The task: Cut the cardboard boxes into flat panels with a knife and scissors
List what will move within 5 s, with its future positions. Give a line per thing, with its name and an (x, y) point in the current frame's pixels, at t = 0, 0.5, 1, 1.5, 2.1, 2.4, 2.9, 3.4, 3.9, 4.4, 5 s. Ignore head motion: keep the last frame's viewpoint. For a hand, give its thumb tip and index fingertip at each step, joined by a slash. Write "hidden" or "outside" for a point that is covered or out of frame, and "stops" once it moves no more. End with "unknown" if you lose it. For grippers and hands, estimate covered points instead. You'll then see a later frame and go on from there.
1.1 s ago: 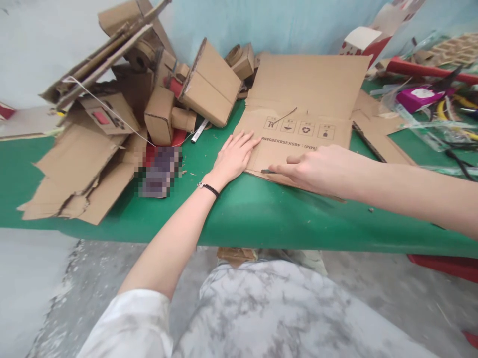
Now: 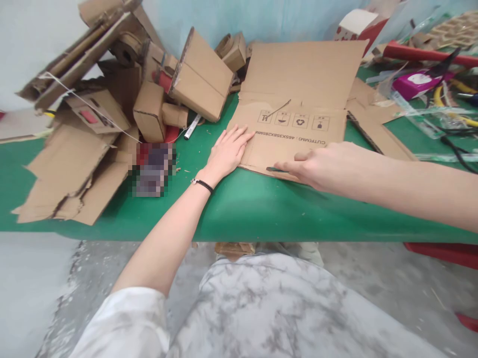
printed flat cardboard sheet: (296, 108) (296, 108) (296, 108) (296, 108) (296, 108) (296, 108) (296, 108) (287, 102) stops
yellow utility knife: (276, 170) (278, 171) (281, 173) (283, 173) (287, 174) (289, 175) (321, 171) (319, 126) (304, 122) stops
long thin cardboard strip: hidden hidden hidden hidden hidden hidden hidden (306, 182) (295, 176) (288, 173) (230, 160)
left hand: (245, 144)/(254, 134) (245, 144)/(254, 134) (245, 144)/(255, 133) (244, 144)/(254, 134) (244, 144)/(254, 134) (244, 144)/(254, 134) (244, 144)/(253, 133) (283, 173)/(285, 170) (272, 170)/(273, 171) (266, 167)/(270, 168) (246, 160)/(251, 157)
right hand: (304, 170)/(277, 167) (311, 173)/(280, 168) (321, 173)/(283, 170) (324, 176)/(284, 171) (329, 179)/(290, 172) (329, 183)/(292, 174) (347, 181)/(317, 167) (318, 134)/(308, 111) (306, 130)/(302, 116) stops

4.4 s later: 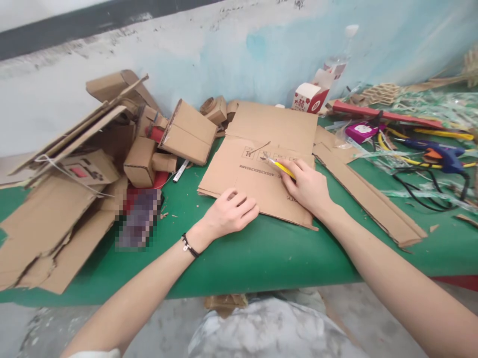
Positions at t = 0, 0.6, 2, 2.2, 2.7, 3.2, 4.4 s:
long thin cardboard strip: (273, 216) (218, 206) (193, 254) (178, 244) (174, 256) (187, 283) hidden
left hand: (252, 211)/(256, 211) (233, 204)/(237, 203) (191, 217)/(196, 218) (176, 218)/(191, 216) (188, 224)/(194, 216) (192, 247)/(201, 241) (219, 336)/(224, 328)

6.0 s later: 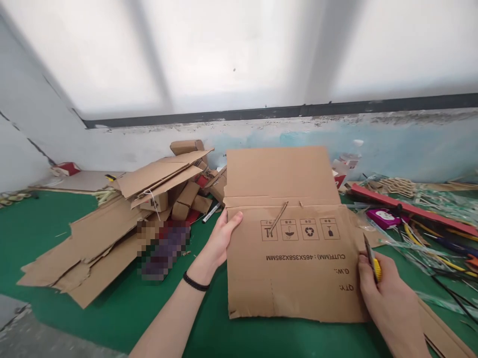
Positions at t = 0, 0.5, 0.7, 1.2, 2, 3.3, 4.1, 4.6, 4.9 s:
printed flat cardboard sheet: (288, 224) (265, 199) (267, 205) (277, 211) (267, 206) (274, 202) stops
yellow utility knife: (373, 264) (369, 265) (364, 264) (370, 260) (341, 260) (328, 258) (330, 258) (334, 260) (340, 259)
left hand: (244, 210)/(242, 202) (227, 192)/(223, 184) (232, 195)/(228, 185) (238, 208)/(233, 195) (242, 193)/(238, 189) (269, 201)/(282, 199) (218, 226)/(222, 243) (247, 252)/(247, 245) (256, 250)/(256, 243)
right hand: (357, 258)/(360, 254) (354, 254)/(359, 247) (348, 257)/(354, 247) (354, 258)/(362, 244) (336, 262)/(338, 252) (329, 263)/(326, 254) (330, 263)/(328, 254) (331, 263)/(330, 256) (334, 261)/(333, 254)

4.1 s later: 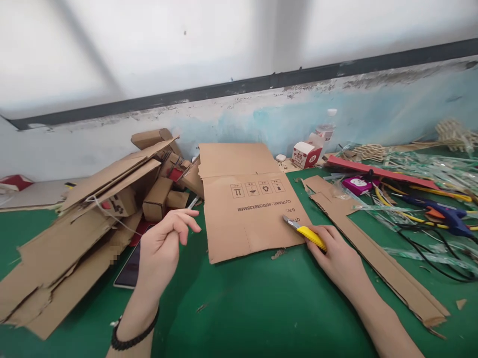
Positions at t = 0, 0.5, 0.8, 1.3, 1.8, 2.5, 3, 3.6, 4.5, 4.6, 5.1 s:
printed flat cardboard sheet: (246, 192) (245, 192) (247, 190) (252, 193) (250, 194) (255, 193) (257, 192) (250, 217) (286, 218) (284, 219) (288, 215)
yellow utility knife: (308, 235) (312, 236) (317, 235) (313, 237) (313, 238) (312, 236) (332, 231) hidden hidden hidden hidden
left hand: (182, 229)/(187, 248) (220, 249)/(225, 239) (231, 245)/(233, 235) (214, 237)/(215, 226) (212, 232)/(210, 221) (232, 232)/(229, 227) (226, 234)/(227, 225) (152, 236)/(171, 234) (209, 242)/(215, 230) (205, 238)/(212, 228) (189, 219)/(187, 203)
right hand: (309, 240)/(306, 231) (309, 240)/(308, 233) (311, 238)/(310, 231) (309, 240)/(308, 233) (309, 240)/(308, 234) (309, 240)/(309, 233) (320, 232)/(333, 217) (360, 206)/(319, 209) (321, 220)/(331, 203) (312, 228)/(321, 206) (308, 243)/(319, 217)

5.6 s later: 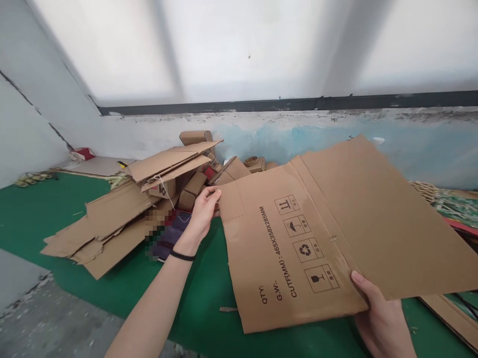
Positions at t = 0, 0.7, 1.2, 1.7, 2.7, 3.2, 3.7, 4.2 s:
printed flat cardboard sheet: (329, 234) (342, 221) (359, 220) (309, 245) (236, 230) (226, 212) (231, 216) (270, 209)
yellow utility knife: hidden hidden hidden hidden (344, 232) (315, 203) (337, 184) (378, 199)
left hand: (225, 190)/(221, 193) (252, 234)/(256, 226) (251, 249)/(254, 239) (247, 250)/(245, 240) (180, 252)/(174, 246) (190, 251)/(180, 228) (184, 248)/(178, 242) (257, 247)/(240, 232)
right hand: (350, 266)/(365, 248) (352, 262)/(371, 247) (354, 258)/(368, 243) (393, 256)/(359, 264) (353, 243)/(337, 233) (304, 210)/(309, 211) (325, 192)/(326, 189) (358, 199)/(366, 199)

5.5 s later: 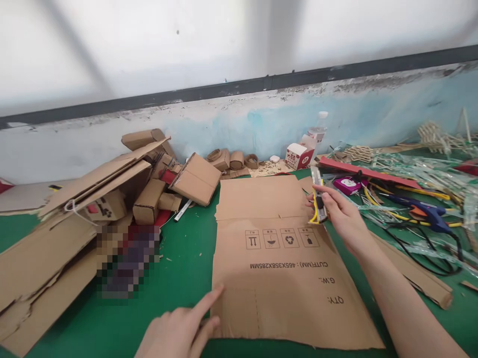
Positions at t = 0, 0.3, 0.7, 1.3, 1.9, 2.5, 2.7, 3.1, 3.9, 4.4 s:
printed flat cardboard sheet: (276, 244) (273, 252) (273, 252) (273, 252) (269, 243) (268, 249) stops
yellow utility knife: (318, 199) (307, 178) (289, 163) (336, 210) (322, 218) (315, 222) (318, 223) (315, 223) (318, 225) (319, 224)
left hand: (219, 301)/(223, 286) (339, 317)/(331, 280) (336, 282)/(325, 287) (197, 316)/(194, 343) (316, 251)/(306, 224) (321, 244)/(304, 219) stops
right hand: (322, 193)/(313, 189) (316, 170)/(312, 164) (296, 157)/(292, 149) (333, 204)/(338, 188) (315, 215)/(318, 205) (324, 229)/(314, 216) (325, 232)/(315, 217) (324, 230)/(314, 216) (329, 232)/(317, 216) (331, 233)/(317, 215)

